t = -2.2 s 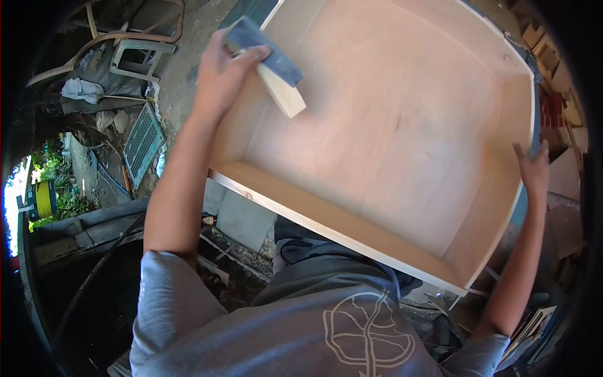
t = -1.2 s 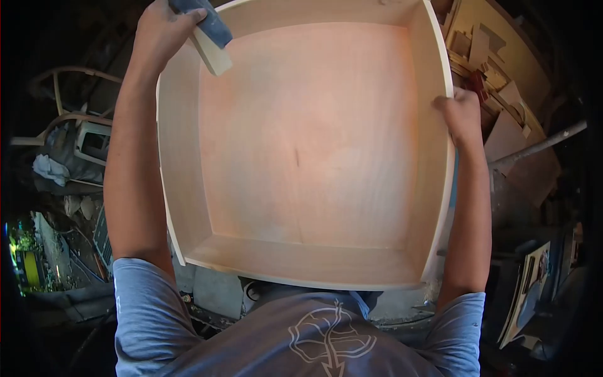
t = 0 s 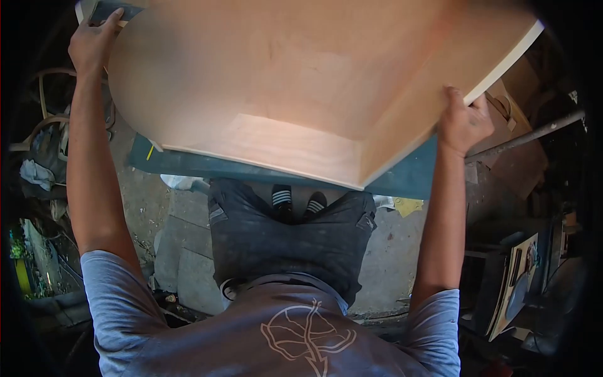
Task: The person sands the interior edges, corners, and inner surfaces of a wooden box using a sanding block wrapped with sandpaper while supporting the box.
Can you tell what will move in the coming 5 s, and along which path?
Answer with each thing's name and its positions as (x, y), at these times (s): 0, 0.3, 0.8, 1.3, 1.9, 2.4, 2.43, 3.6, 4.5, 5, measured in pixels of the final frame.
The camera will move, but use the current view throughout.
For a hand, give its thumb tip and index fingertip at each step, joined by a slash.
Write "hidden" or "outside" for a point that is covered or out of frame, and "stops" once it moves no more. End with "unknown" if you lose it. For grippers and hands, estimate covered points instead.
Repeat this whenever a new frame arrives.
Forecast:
light wooden box: (297, 42) (282, 48) (277, 57) (282, 55) (285, 53) (310, 60) (313, 60) (303, 60) (304, 50) (302, 57)
sanding block wrapped with sandpaper: (113, 15) (108, 41) (252, 135) (283, 149) (289, 152) (298, 146) (299, 147) (294, 154) (346, 165) (355, 168)
left hand: (121, 11)/(102, 18) (115, 36)/(102, 39) (254, 126)/(250, 104) (280, 161)/(279, 131) (273, 167)/(270, 154) (301, 161)/(295, 133) (300, 160)/(295, 133) (274, 177)/(297, 141) (353, 169)/(340, 159) (356, 172)/(349, 156)
right hand: (452, 84)/(458, 76) (436, 88)/(444, 79) (453, 69)/(470, 60) (479, 41)/(488, 33) (495, 64)/(499, 31) (500, 67)/(519, 36) (500, 68)/(519, 37) (498, 69)/(514, 36) (496, 68)/(512, 33) (489, 62)/(500, 50)

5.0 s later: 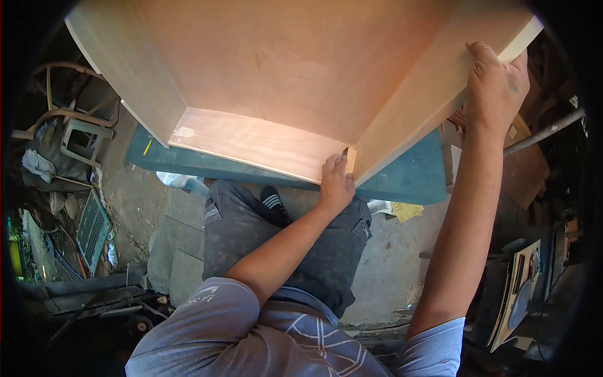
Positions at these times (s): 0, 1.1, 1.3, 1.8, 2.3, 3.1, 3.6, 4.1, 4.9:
light wooden box: (287, 45) (289, 52) (289, 52) (310, 42) (305, 41) (309, 49) (297, 50) (301, 56) (310, 57)
left hand: (350, 172)/(343, 156) (350, 190)/(346, 159) (352, 168)/(342, 142) (351, 158)/(354, 153) (352, 158)/(354, 156) (346, 190)/(337, 164) (345, 176)/(339, 157) (347, 171)/(340, 152) (347, 169)/(344, 152)
right hand: (475, 38)/(486, 28) (476, 38)/(487, 31) (475, 36)/(487, 30) (489, 45)/(492, 13) (485, 48)/(487, 16) (483, 45)/(485, 10) (478, 42)/(483, 6) (481, 49)/(486, 14) (479, 49)/(482, 12)

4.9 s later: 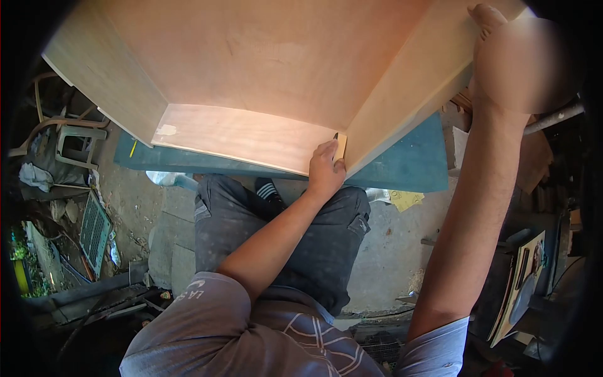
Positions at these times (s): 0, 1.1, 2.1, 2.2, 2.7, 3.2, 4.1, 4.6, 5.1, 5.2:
light wooden box: (266, 38) (274, 30) (255, 9) (253, 11) (256, 26) (257, 31) (260, 39) (248, 31) (250, 36) (255, 34)

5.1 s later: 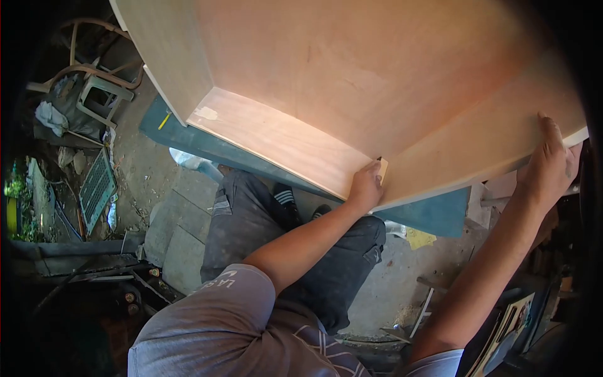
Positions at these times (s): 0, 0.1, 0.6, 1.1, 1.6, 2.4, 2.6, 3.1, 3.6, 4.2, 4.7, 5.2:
light wooden box: (339, 51) (347, 52) (357, 53) (364, 53) (359, 51) (366, 54) (367, 53) (370, 51) (357, 54) (350, 54) (357, 54) (351, 50)
sanding block wrapped with sandpaper: (380, 175) (379, 183) (380, 178) (376, 187) (378, 182) (375, 188) (377, 181) (375, 191) (379, 181) (379, 181) (377, 186) (372, 197)
left hand: (377, 179)/(380, 164) (374, 184)/(378, 170) (379, 176)/(379, 165) (373, 185)/(376, 172) (374, 172)/(378, 159) (374, 182)/(378, 170) (377, 170)/(380, 159) (372, 181)/(376, 170) (376, 173)/(379, 163) (375, 171)/(379, 162) (372, 179)/(377, 169) (369, 187)/(373, 175)

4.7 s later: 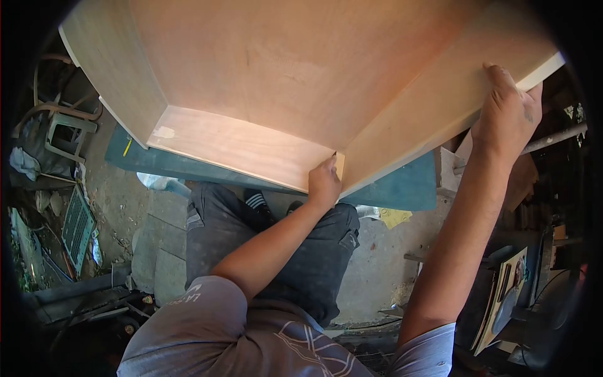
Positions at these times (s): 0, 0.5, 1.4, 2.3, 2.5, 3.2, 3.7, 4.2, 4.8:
light wooden box: (285, 49) (279, 46) (282, 49) (288, 47) (289, 46) (288, 50) (276, 51) (273, 60) (278, 53)
sanding block wrapped with sandpaper: (338, 172) (334, 184) (332, 185) (328, 190) (328, 190) (330, 181) (330, 164) (339, 165) (338, 170)
left hand: (332, 167)/(335, 156) (329, 175)/(332, 163) (331, 220)/(337, 165) (337, 200)/(341, 163) (335, 199)/(341, 164) (336, 207)/(331, 175) (332, 182)/(334, 163) (340, 173)/(337, 152) (335, 173)/(334, 155)
right hand: (494, 60)/(506, 51) (490, 51)/(505, 43) (492, 52)/(505, 44) (491, 53)/(503, 43) (491, 54)/(504, 43) (494, 54)/(502, 45) (493, 50)/(502, 41) stops

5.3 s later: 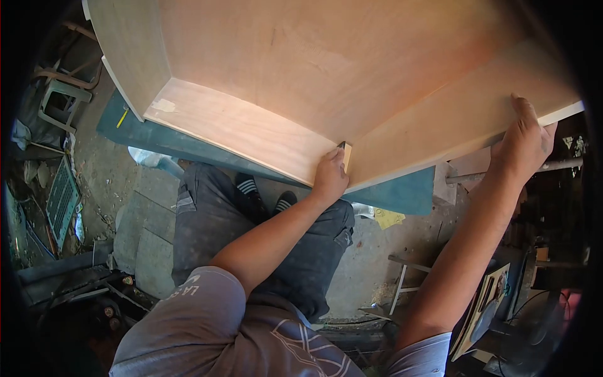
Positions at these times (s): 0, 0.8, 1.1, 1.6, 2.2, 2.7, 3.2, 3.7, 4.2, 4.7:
light wooden box: (309, 41) (300, 40) (312, 19) (337, 4) (313, 32) (299, 46) (298, 45) (305, 36) (308, 37) (303, 33)
sanding block wrapped with sandpaper: (344, 161) (346, 162) (343, 165) (342, 162) (338, 180) (239, 119) (225, 109) (217, 101) stops
left hand: (339, 171)/(342, 155) (344, 164)/(345, 149) (339, 166)/(344, 154) (341, 168)/(344, 154) (345, 204)/(336, 165) (230, 137)/(236, 101) (204, 120)/(226, 92) (310, 150)/(325, 143) (332, 153)/(340, 153) (324, 185)/(326, 180)
right hand: (520, 89)/(531, 83) (517, 86)/(533, 77) (515, 85)/(529, 77) (520, 95)/(532, 78) (519, 83)/(528, 76) (515, 82)/(523, 68) (507, 54)/(513, 53) (507, 61)/(516, 57) (511, 69)/(520, 65) (511, 67)/(522, 62)

